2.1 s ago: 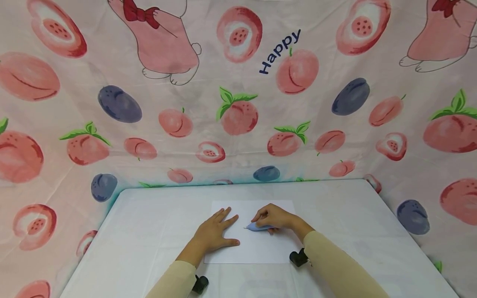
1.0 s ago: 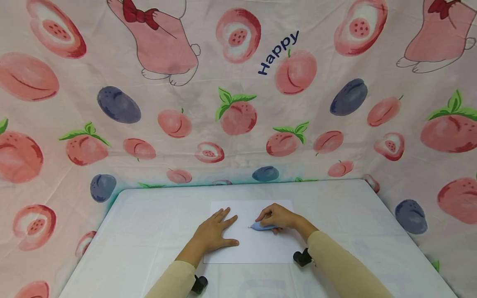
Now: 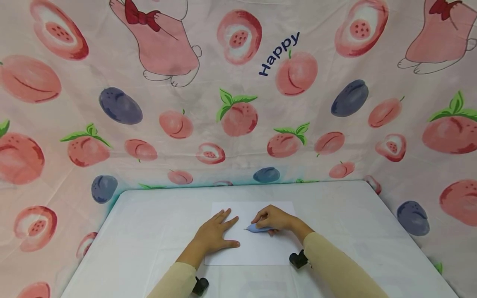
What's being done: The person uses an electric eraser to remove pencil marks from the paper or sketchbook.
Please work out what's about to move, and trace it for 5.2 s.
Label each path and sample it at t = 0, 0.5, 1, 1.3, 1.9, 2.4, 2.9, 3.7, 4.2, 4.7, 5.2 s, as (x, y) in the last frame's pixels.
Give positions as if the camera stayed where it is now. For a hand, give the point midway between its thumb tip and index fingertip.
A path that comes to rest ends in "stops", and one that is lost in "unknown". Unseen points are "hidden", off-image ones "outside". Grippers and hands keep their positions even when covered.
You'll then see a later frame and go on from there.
light blue electric eraser: (256, 228) (256, 228) (256, 228) (256, 228) (256, 226) (265, 221) (280, 217) (313, 220) stops
right hand: (255, 225) (255, 225) (255, 225) (254, 225) (255, 224) (264, 222) (278, 216) (310, 218) (315, 222) stops

